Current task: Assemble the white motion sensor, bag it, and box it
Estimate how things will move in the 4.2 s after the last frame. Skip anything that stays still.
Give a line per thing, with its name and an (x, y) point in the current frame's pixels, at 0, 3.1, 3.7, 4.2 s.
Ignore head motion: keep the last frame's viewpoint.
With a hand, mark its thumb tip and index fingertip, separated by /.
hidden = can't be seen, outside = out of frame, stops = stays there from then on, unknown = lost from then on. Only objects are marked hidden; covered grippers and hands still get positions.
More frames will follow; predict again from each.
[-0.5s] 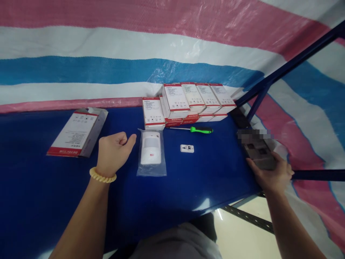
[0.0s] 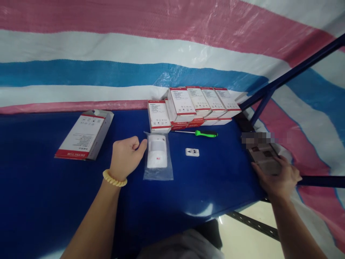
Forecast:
left hand: (144, 141)/(130, 153) (144, 185)/(140, 172) (133, 170)/(149, 161) (160, 177)/(163, 174)
right hand: (251, 161)/(273, 156) (213, 151)/(210, 142) (172, 174)/(163, 173) (178, 169)/(176, 172)

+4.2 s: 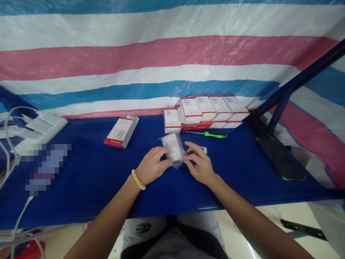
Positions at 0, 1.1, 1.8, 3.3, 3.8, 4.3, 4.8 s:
white motion sensor in clear bag: (173, 148) (178, 149) (178, 150) (182, 141) hidden hidden hidden
open red and white box: (121, 132) (121, 132) (121, 132) (149, 157) (158, 146) (170, 143) (158, 132)
left hand: (171, 163)/(173, 161) (169, 148)/(170, 153) (175, 156)/(173, 161) (157, 159)/(170, 137) (168, 153)/(174, 130) (172, 151)/(180, 128) (159, 144)/(157, 125)
right hand: (185, 158)/(183, 159) (186, 152)/(184, 156) (176, 166)/(177, 138) (172, 149)/(188, 127) (166, 144)/(175, 123) (187, 166)/(184, 142) (219, 154)/(233, 134)

